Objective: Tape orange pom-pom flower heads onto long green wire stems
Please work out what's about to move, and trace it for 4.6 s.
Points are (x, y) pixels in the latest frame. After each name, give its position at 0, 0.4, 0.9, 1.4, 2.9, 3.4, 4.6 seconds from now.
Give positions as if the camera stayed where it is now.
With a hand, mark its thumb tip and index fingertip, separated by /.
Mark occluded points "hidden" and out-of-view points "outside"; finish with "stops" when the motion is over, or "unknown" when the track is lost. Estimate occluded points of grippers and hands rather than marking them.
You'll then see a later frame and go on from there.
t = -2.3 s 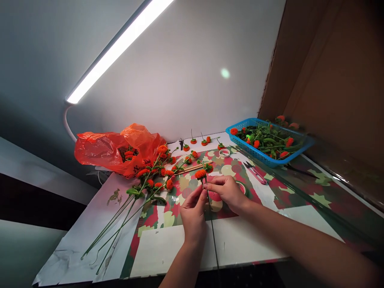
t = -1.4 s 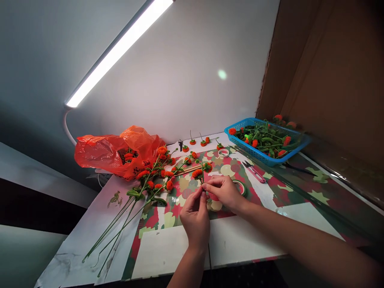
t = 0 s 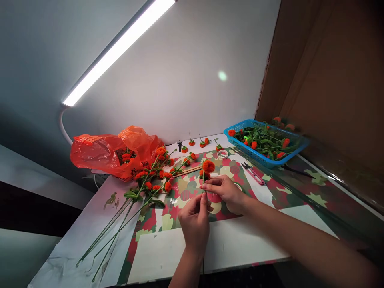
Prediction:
left hand: (206, 196)/(209, 198) (204, 193)/(208, 198) (203, 194)/(204, 195) (205, 197)/(206, 194) (206, 194)/(205, 192) (205, 193)/(203, 191) (202, 198)/(202, 197)

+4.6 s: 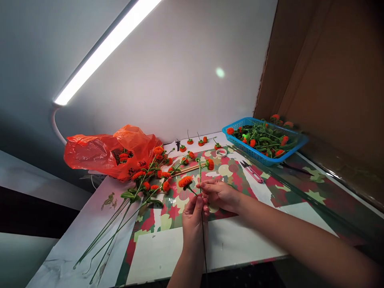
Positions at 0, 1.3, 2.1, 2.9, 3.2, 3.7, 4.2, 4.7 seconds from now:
left hand: (200, 198)/(201, 196) (203, 195)/(205, 195) (203, 194)/(206, 198) (203, 199)/(206, 206) (197, 191)/(190, 177) (197, 190)/(198, 182) (196, 191)/(198, 182) (204, 202)/(200, 194)
right hand: (201, 185)/(197, 188) (198, 189)/(197, 191) (201, 189)/(204, 193) (202, 194)/(205, 199) (199, 196)/(206, 199) (197, 200)/(206, 200) (197, 201)/(205, 200) (198, 195)/(205, 196)

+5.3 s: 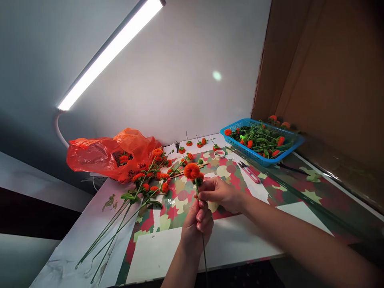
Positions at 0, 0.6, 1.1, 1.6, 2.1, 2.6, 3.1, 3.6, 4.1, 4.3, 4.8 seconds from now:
left hand: (198, 200)/(203, 206) (201, 201)/(204, 205) (206, 204)/(209, 207) (205, 202)/(211, 201) (202, 202)/(207, 207) (191, 187)/(185, 175) (191, 194)/(187, 184) (188, 190)/(192, 186) (190, 188)/(193, 188) (190, 195)/(188, 186) (203, 200)/(208, 206)
right hand: (199, 197)/(200, 201) (198, 191)/(201, 194) (197, 194)/(203, 196) (200, 193)/(204, 196) (199, 196)/(201, 203) (197, 198)/(205, 200) (196, 199)/(204, 200) (196, 200)/(203, 201) (195, 199)/(203, 200) (195, 196)/(202, 198) (200, 191)/(202, 196)

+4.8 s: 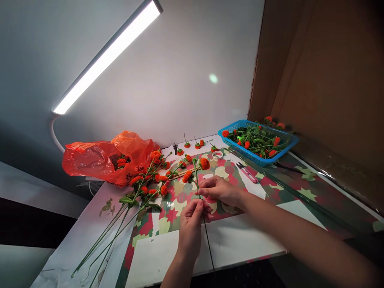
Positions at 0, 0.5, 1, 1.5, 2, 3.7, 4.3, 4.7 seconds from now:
green wire stem with orange pom-pom flowers: (200, 200) (202, 199) (207, 200) (205, 199) (209, 202) hidden (207, 197) (205, 196)
left hand: (202, 202)/(207, 208) (208, 200)/(209, 201) (208, 197)/(211, 197) (209, 196)/(211, 198) (210, 198)/(211, 199) (265, 144)/(264, 147) (196, 186)/(190, 183) (203, 187)/(198, 187)

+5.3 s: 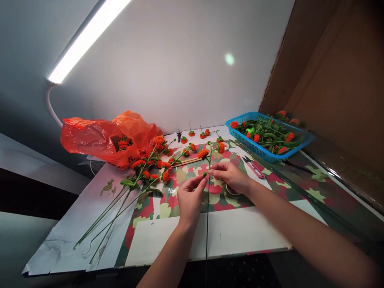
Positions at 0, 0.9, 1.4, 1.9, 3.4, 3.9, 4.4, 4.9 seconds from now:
left hand: (207, 178)/(204, 176) (207, 178)/(209, 180) (208, 179)/(209, 183) (206, 176)/(209, 184) (204, 177)/(203, 186) (204, 180)/(205, 185) (206, 181)/(208, 183) (207, 180)/(207, 187)

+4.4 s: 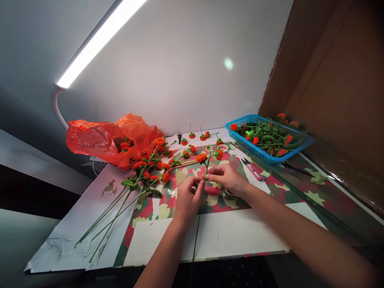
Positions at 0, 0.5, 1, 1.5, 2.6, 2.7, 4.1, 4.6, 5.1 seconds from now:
green wire stem with orange pom-pom flowers: (203, 189) (203, 189) (203, 188) (204, 189) (200, 189) (202, 188) (209, 177) (215, 168) (214, 167)
left hand: (205, 182)/(206, 184) (206, 181)/(206, 188) (202, 180)/(204, 183) (204, 180)/(205, 181) (204, 180)/(204, 184) (204, 181)/(205, 184) (218, 153)/(217, 151) (265, 136)/(269, 137) (268, 142)/(271, 140)
right hand: (205, 177)/(205, 178) (203, 179)/(205, 181) (204, 179)/(205, 179) (204, 178)/(203, 178) (202, 179)/(203, 179) (203, 179)/(204, 180) (212, 179)/(208, 178) (221, 179)/(212, 175) (218, 177)/(212, 174)

